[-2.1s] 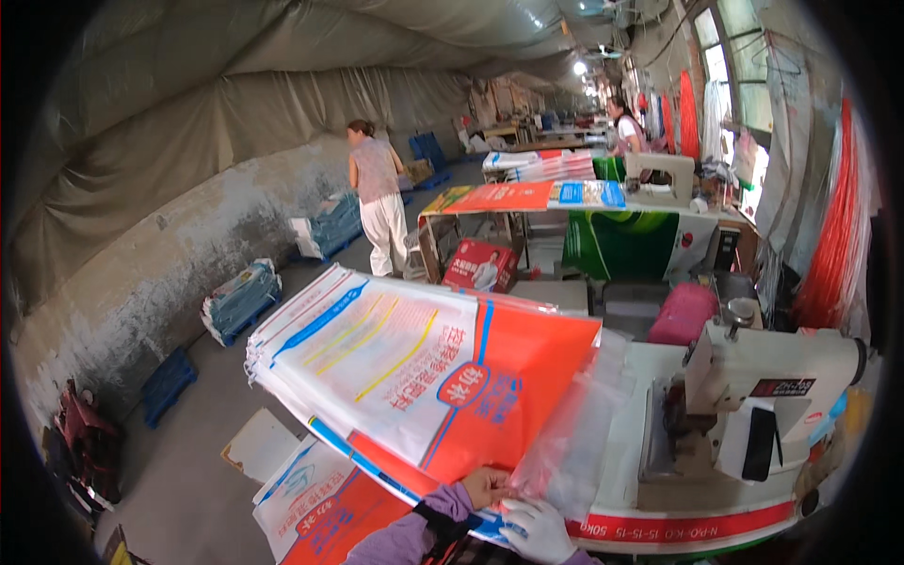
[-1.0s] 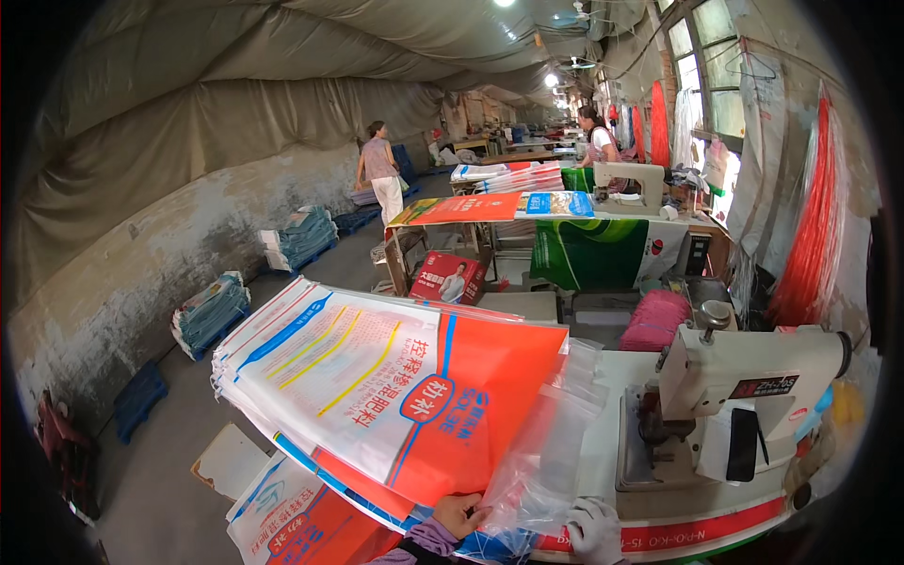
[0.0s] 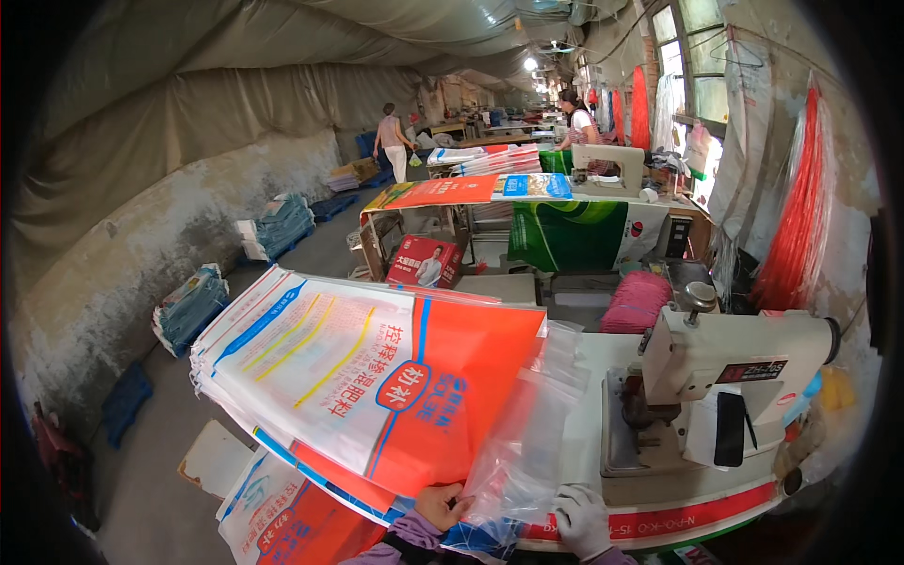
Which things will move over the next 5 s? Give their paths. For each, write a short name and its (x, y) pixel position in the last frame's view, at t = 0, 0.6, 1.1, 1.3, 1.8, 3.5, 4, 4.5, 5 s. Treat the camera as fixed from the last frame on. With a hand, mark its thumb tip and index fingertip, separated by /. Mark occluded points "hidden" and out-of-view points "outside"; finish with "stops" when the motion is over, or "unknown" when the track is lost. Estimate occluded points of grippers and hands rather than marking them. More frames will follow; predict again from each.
orange and white woven sack with clear liner: (379, 373) (370, 373) (357, 410) (353, 418) (347, 414) (498, 408) (514, 381) (511, 393) (489, 352)
left hand: (475, 499)/(459, 503) (465, 498)/(456, 504) (327, 560)/(318, 563) (312, 557)/(309, 556) (296, 548)/(284, 545) (586, 411)/(606, 418) (617, 458)/(636, 451) (568, 528)/(585, 500) (473, 498)/(469, 492)
right hand: (560, 512)/(562, 503) (543, 514)/(533, 511) (550, 416)/(562, 396) (539, 445)/(560, 402) (522, 438)/(517, 438) outside (605, 562)/(610, 540) (615, 551)/(615, 541) (619, 473)/(614, 464)

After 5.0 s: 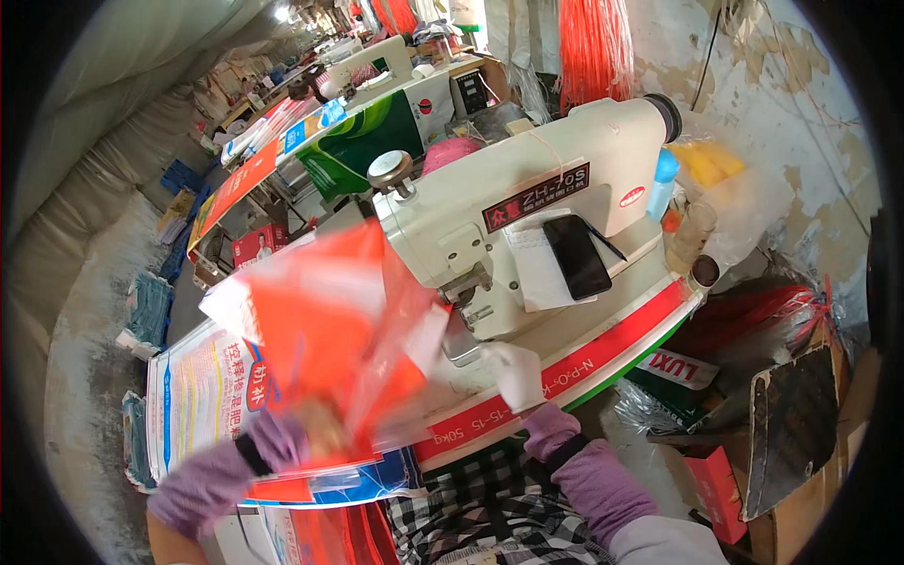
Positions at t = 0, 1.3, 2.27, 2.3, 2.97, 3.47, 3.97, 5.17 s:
orange and white woven sack with clear liner: (290, 325) (336, 376) (315, 371) (314, 370) (314, 353) (309, 358) (321, 353) (328, 380)
left hand: (360, 449)/(356, 444) (465, 491)/(468, 485) (462, 429)/(453, 415) (462, 437)/(454, 421) (421, 408)/(417, 398) (456, 417)/(455, 399) (468, 410)/(463, 413) (497, 515)/(497, 499)
right hand: (492, 353)/(486, 345) (488, 474)/(499, 428) (506, 439)/(493, 411) (505, 440)/(492, 416) (493, 443)/(488, 431) (489, 438)/(486, 434) (497, 436)/(489, 427) (482, 378)/(495, 344)

